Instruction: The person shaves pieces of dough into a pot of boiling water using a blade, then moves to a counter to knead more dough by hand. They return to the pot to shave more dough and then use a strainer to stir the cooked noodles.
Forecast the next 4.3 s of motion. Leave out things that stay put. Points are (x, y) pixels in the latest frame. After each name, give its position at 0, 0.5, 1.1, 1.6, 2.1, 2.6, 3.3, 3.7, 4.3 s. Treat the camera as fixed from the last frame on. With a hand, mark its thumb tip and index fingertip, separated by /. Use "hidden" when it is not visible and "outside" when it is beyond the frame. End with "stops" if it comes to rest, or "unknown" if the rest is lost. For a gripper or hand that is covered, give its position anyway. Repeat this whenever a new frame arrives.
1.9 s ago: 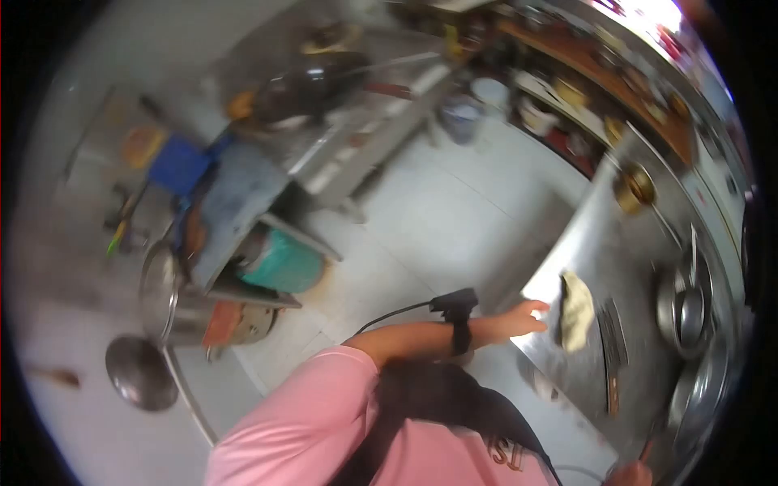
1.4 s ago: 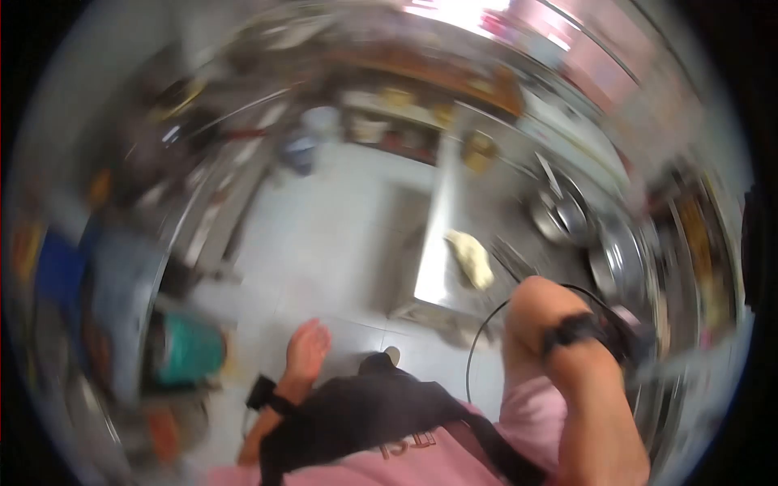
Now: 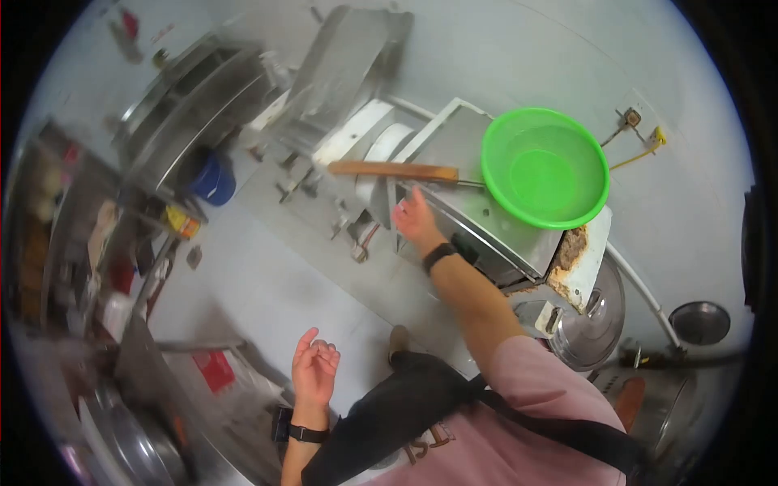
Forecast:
wooden-handled mesh strainer: (440, 176) (477, 217) (625, 272) (674, 442) (690, 438) (673, 442) (665, 448) (665, 435) (675, 421)
green plastic colander: (545, 168) (545, 168) (508, 136) (520, 150) (606, 191) stops
left hand: (316, 345)/(316, 331) (401, 101)/(402, 98) (456, 158)/(459, 154) (504, 188)/(494, 180) (652, 373)/(655, 368) (675, 373)/(677, 368) (673, 396)/(674, 391) stops
right hand: (414, 188)/(407, 195) (440, 225)/(432, 221) (552, 349)/(560, 353) (603, 484)/outside (657, 476)/(668, 473) (667, 459)/(674, 450) (662, 468)/(661, 469) (663, 458)/(661, 456) (664, 451)/(661, 446)

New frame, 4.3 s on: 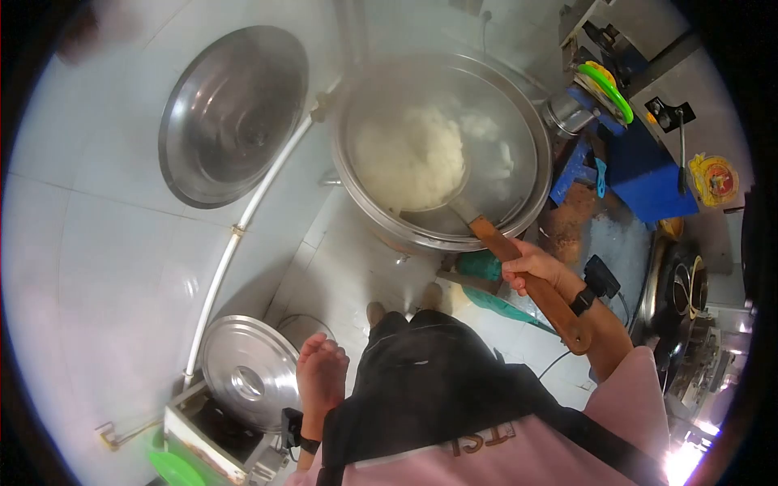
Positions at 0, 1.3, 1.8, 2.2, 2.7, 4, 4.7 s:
wooden-handled mesh strainer: (442, 190) (501, 167) (495, 177) (520, 164) (500, 275) outside outside
left hand: (327, 352)/(322, 338) (323, 347)/(323, 330) (295, 381)/(291, 367) (337, 448)/(334, 440) outside outside outside
right hand: (505, 268)/(494, 245) (524, 316)/(532, 282) (528, 317)/(533, 281) (524, 318)/(535, 279) (503, 347)/(527, 311) outside outside

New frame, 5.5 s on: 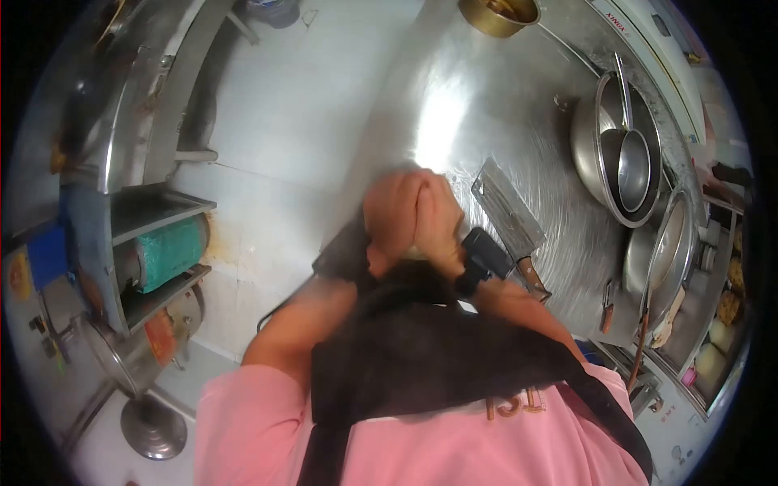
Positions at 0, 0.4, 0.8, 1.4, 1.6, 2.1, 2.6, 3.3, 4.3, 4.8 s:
lump of pale dough: (415, 252) (419, 211) (423, 230) (430, 258) (434, 258) (442, 257) (378, 219) (140, 413) (113, 402) (114, 409)
wooden-handled cleaver: (511, 220) (511, 220) (511, 220) (511, 220) (511, 220) (511, 220) (507, 194) (172, 385) (127, 392) (141, 402)
left hand: (427, 194)/(422, 182) (434, 160)/(434, 167) (438, 221)/(433, 218) (455, 202)/(447, 200) (444, 266)/(446, 265) (432, 273)/(440, 256) (364, 211)/(367, 175) (143, 417)/(133, 404) (119, 408)/(114, 400) (119, 415)/(115, 407)
right hand: (430, 189)/(417, 178) (441, 150)/(425, 150) (448, 233)/(443, 216) (469, 206)/(460, 193) (456, 263)/(440, 261) (480, 276)/(492, 257) (529, 305)/(543, 273) (137, 397)/(132, 411) (103, 389)/(102, 402) (110, 392)/(110, 403)

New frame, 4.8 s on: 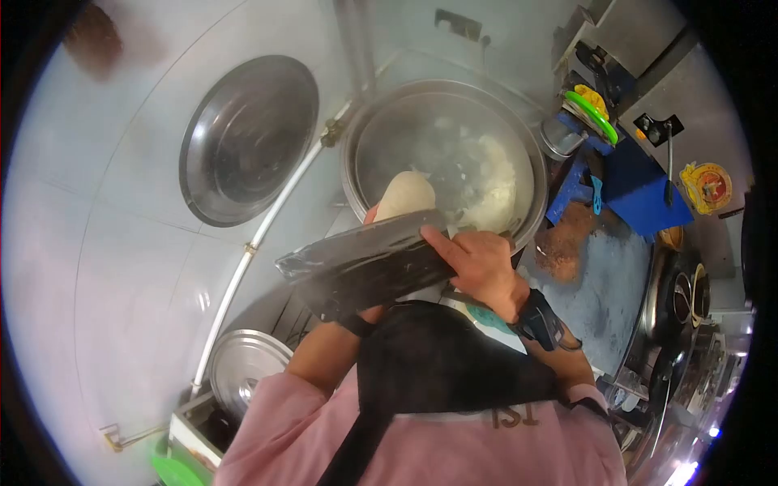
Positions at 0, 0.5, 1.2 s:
lump of pale dough: (405, 199) (409, 256) (433, 231)
wooden-handled cleaver: (371, 262) (420, 233) (388, 304)
left hand: (385, 219)/(405, 202) (390, 226)/(423, 220) (404, 247)/(429, 230)
right hand: (470, 261)/(439, 227) (481, 257)/(460, 225) (483, 280)/(469, 257)

